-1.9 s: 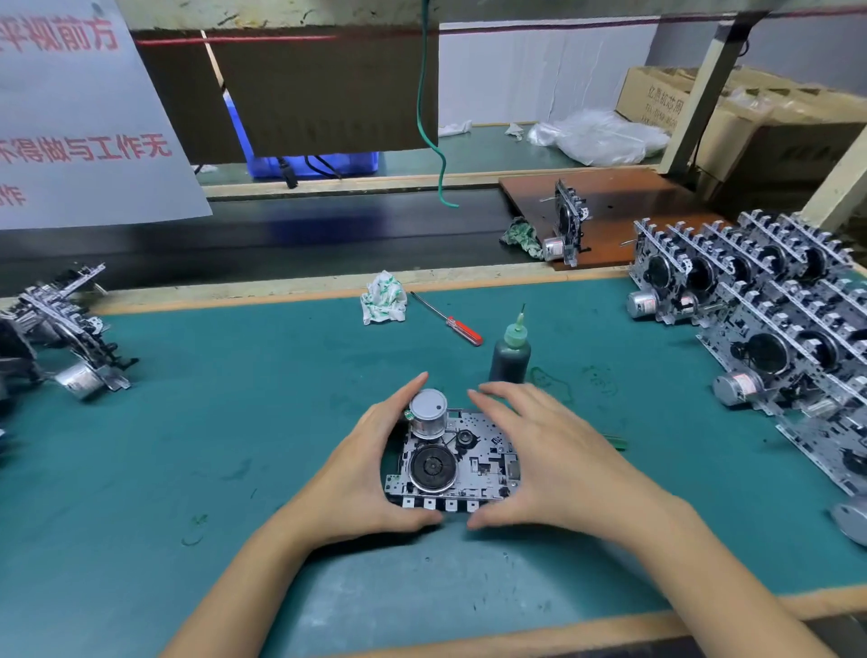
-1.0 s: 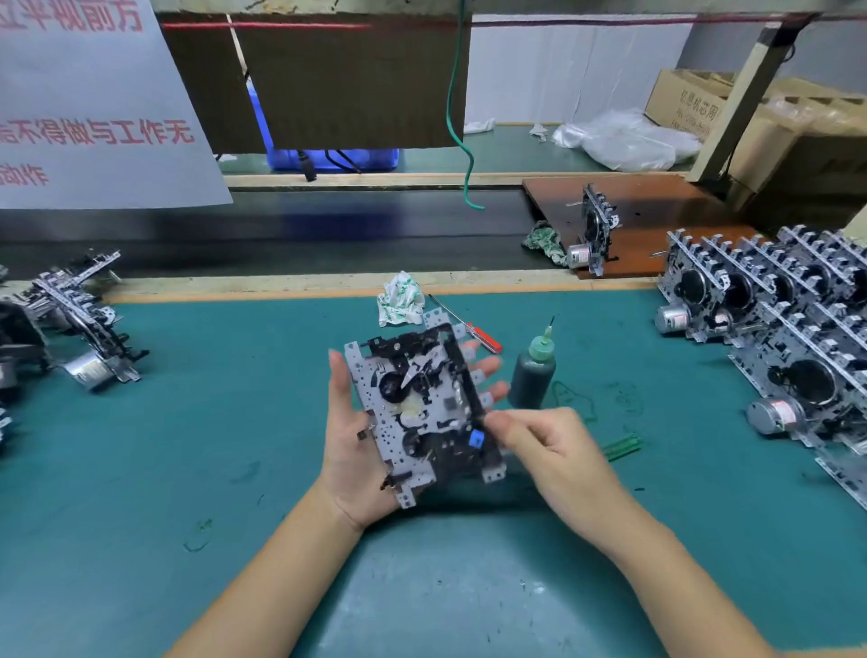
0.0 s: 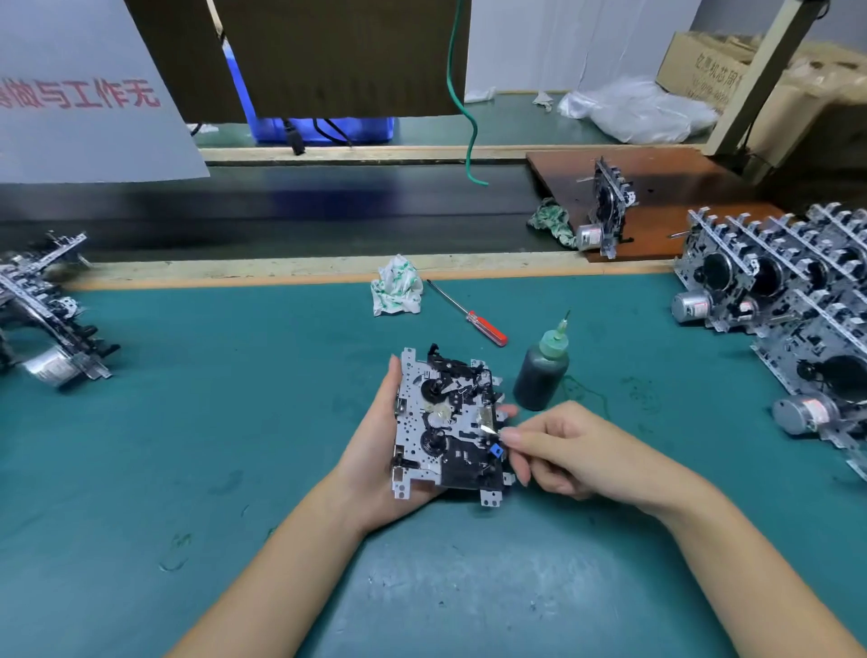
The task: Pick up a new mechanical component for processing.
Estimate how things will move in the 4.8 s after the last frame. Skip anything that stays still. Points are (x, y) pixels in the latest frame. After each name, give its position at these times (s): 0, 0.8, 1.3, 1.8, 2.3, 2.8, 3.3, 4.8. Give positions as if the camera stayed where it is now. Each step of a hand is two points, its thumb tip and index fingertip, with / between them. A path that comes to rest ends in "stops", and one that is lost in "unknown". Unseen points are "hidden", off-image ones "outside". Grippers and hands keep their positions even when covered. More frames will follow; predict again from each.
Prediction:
metal cassette mechanism with motor: (450, 426) (457, 431) (460, 422) (444, 418) (452, 427) (450, 427) (450, 428) (470, 489)
dark oil bottle with green nozzle: (542, 372) (542, 372) (542, 372) (542, 372) (597, 334) (601, 363) (593, 366) (597, 354)
green-handled screwdriver: hidden (621, 512) (623, 501) (620, 453) (618, 415) stops
left hand: (406, 354)/(490, 391) (419, 357)/(494, 393) (403, 350)/(496, 386) (377, 348)/(485, 383) (419, 365)/(498, 393) (419, 362)/(498, 390) (421, 363)/(496, 391) (432, 362)/(458, 478)
right hand: (494, 429)/(525, 481) (492, 434)/(560, 483) (520, 392)/(557, 469) (553, 394)/(552, 337) (603, 336)/(588, 314) (594, 332)/(590, 362) (580, 333)/(582, 369) (530, 537)/(543, 461)

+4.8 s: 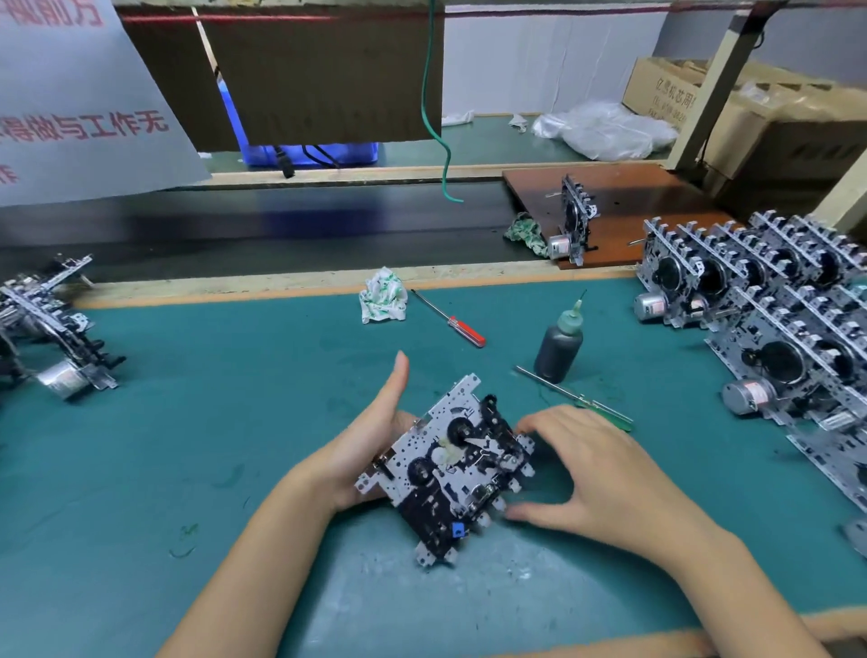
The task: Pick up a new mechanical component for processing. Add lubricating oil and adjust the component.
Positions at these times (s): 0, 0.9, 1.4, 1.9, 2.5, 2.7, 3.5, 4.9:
metal cassette mechanism with motor: (450, 469) (464, 464) (469, 464) (466, 467) (472, 471) (469, 469) (473, 473) (484, 482)
left hand: (412, 357)/(439, 460) (467, 528)/(390, 527) (462, 546)/(385, 529) (466, 535)/(375, 533) (477, 578)/(396, 545) (465, 538)/(391, 526) (475, 564)/(394, 535) (474, 444)/(495, 441)
right hand: (504, 510)/(516, 445) (494, 509)/(552, 512) (502, 512)/(556, 512) (500, 516)/(555, 517) (496, 521)/(563, 519) (501, 520)/(558, 517) (501, 518)/(563, 521) (477, 493)/(476, 449)

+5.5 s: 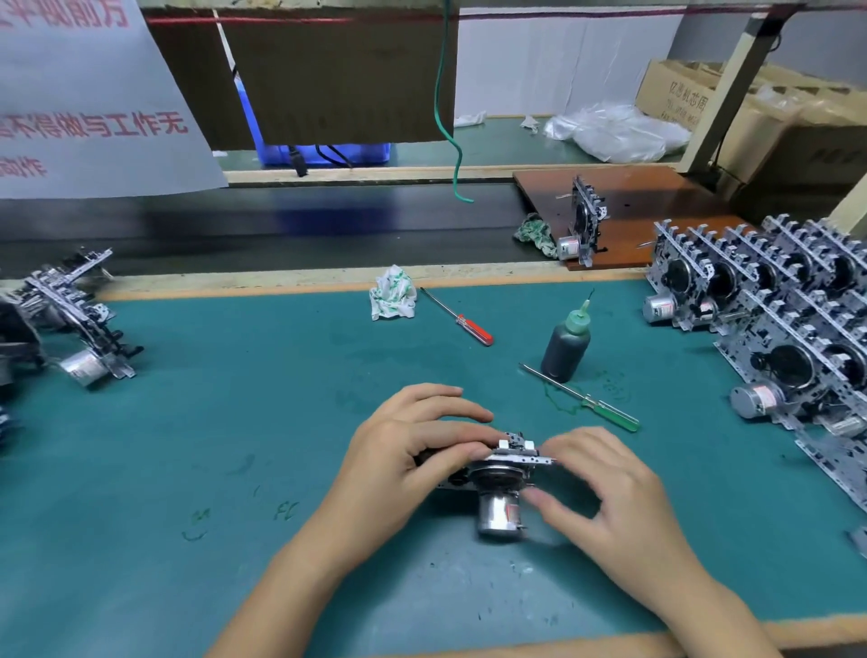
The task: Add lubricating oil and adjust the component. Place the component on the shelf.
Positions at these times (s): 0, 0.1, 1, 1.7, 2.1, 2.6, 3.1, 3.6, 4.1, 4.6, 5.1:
metal cassette mechanism with motor: (488, 475) (490, 477) (492, 474) (492, 472) (488, 471) (542, 459) (864, 513) (819, 481) stops
metal cassette mechanism with motor: hidden hidden (6, 426) (6, 426) (6, 426) (6, 426) (6, 426) (6, 426) (6, 426) outside (382, 374)
left hand: (480, 437)/(504, 431) (483, 436)/(505, 426) (482, 437)/(503, 425) (485, 431)/(508, 427) (491, 446)/(508, 418) (548, 423)/(532, 417) outside (685, 452)/(693, 421) (114, 468)/(66, 423) outside/(7, 427) (398, 407)/(403, 384)
right hand: (518, 488)/(521, 461) (519, 497)/(533, 483) (495, 486)/(497, 445) (514, 487)/(519, 458) (531, 458)/(541, 435) (574, 442)/(612, 456) outside (729, 456)/(742, 451) (162, 440)/(164, 407) (65, 424)/(40, 410) (438, 336)/(404, 362)

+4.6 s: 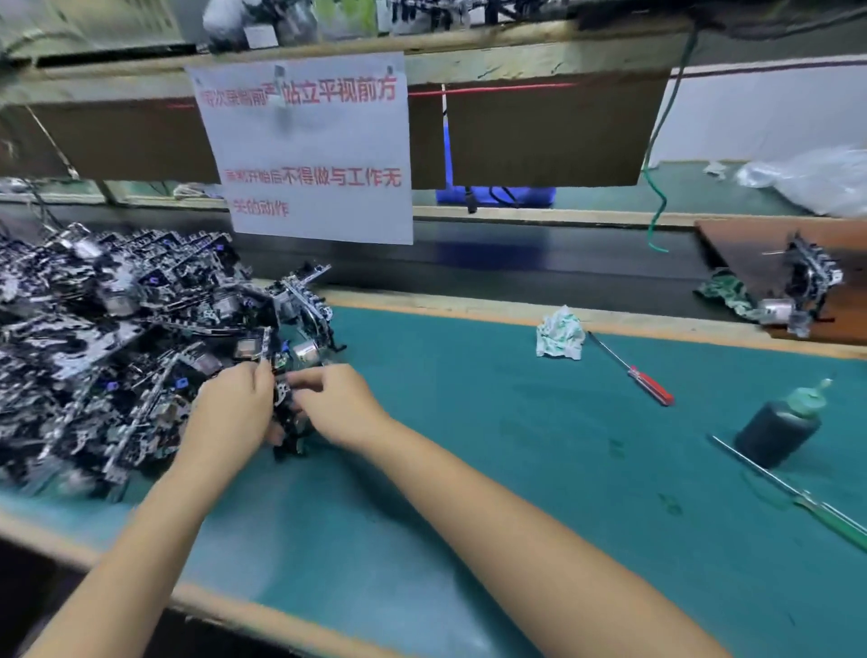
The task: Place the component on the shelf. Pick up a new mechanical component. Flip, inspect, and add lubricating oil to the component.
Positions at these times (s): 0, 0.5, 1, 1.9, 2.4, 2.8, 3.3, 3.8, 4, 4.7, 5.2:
metal cassette mechanism with motor: (278, 393) (634, 419) (759, 533) (731, 529) (755, 551) (716, 550) (753, 498) (664, 488) (641, 488) stops
green-handled screwdriver: (799, 498) (799, 498) (799, 498) (799, 498) (799, 498) (799, 498) (799, 498) (799, 498) (789, 485) (795, 561) (793, 592)
left hand: (255, 365)/(263, 391) (591, 450)/(586, 427) (656, 620)/(655, 445) (658, 605)/(659, 440) (660, 644)/(658, 447) (656, 654)/(653, 442) (574, 408)/(658, 483) (575, 402)/(661, 463) (571, 412)/(654, 462) (565, 416)/(644, 465) (567, 415)/(649, 470)
right hand: (303, 397)/(285, 383) (638, 387)/(594, 406) (790, 521)/(757, 545) (755, 516)/(759, 564) (690, 647)/(705, 446) (675, 644)/(650, 452) (719, 553)/(602, 506) (766, 484)/(794, 473) (744, 475)/(756, 472) (668, 479)/(683, 533) (649, 506)/(678, 576)

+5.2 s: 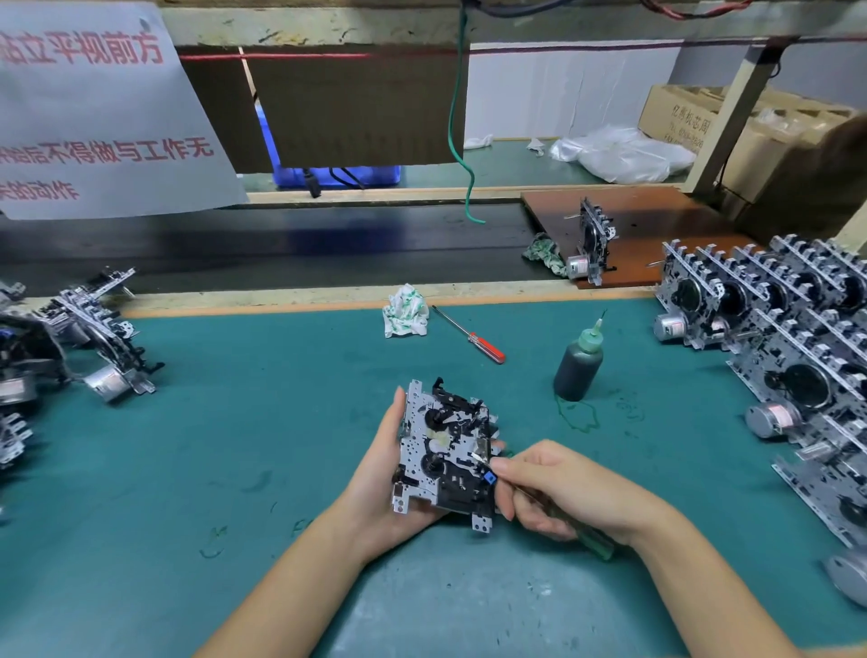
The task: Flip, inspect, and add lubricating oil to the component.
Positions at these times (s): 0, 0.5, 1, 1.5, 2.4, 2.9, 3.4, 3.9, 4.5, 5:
metal cassette mechanism with motor: (446, 454) (449, 455) (451, 457) (443, 442) (479, 468) (481, 478) stops
green-handled screwdriver: (558, 513) (594, 522) (592, 520) (541, 408) (556, 427) (567, 441) stops
left hand: (409, 392)/(486, 427) (410, 395)/(486, 427) (410, 396)/(486, 430) (366, 376)/(469, 411) (475, 550)/(396, 526) (462, 548)/(394, 540) (472, 534)/(393, 541) (483, 568)/(398, 550) (463, 562)/(389, 550) (476, 544)/(393, 546)
right hand: (485, 460)/(508, 517) (483, 454)/(538, 509) (477, 453)/(544, 504) (536, 406)/(528, 426) (515, 508)/(561, 503) (508, 518)/(557, 506) (509, 531)/(553, 509) (503, 526)/(562, 515) (514, 524)/(562, 511) (513, 534)/(561, 517)

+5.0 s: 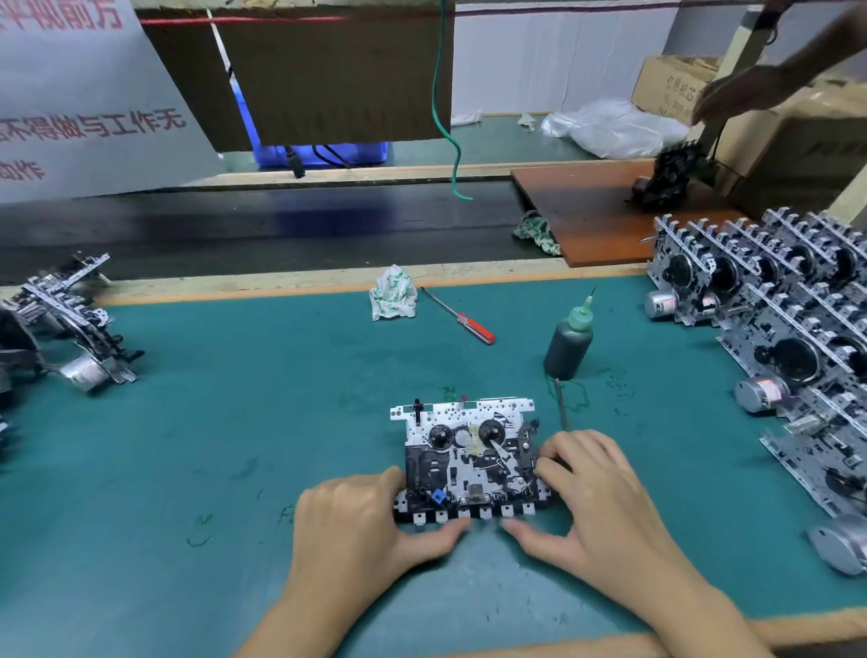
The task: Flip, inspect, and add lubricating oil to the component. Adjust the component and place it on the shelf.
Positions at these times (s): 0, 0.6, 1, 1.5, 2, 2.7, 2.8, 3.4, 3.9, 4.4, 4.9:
metal cassette mechanism with motor: (470, 460) (476, 464) (455, 439) (439, 429) (437, 423) (435, 425) (435, 425) (437, 425) (435, 423) (441, 427) (457, 455)
dark oil bottle with green nozzle: (569, 346) (569, 346) (569, 346) (567, 345) (596, 407) (564, 427) (564, 428) (572, 377) (599, 373) stops
left hand: (466, 524)/(382, 529) (473, 544)/(391, 531) (457, 498)/(380, 503) (449, 487)/(384, 506) (447, 483)/(365, 505) (449, 487)/(375, 507) (448, 487)/(374, 507) (449, 483)/(365, 502) (445, 477)/(364, 504) (439, 479)/(368, 510) (404, 418)/(355, 482)
right hand: (502, 513)/(551, 495) (499, 509)/(551, 489) (516, 453)/(534, 417) (543, 345)/(564, 327) (573, 390)/(563, 394) (550, 410)/(548, 433) (551, 409)/(547, 434) (541, 378)/(590, 374) (583, 367)/(634, 345) (478, 452)/(494, 420) (504, 420)/(531, 430)

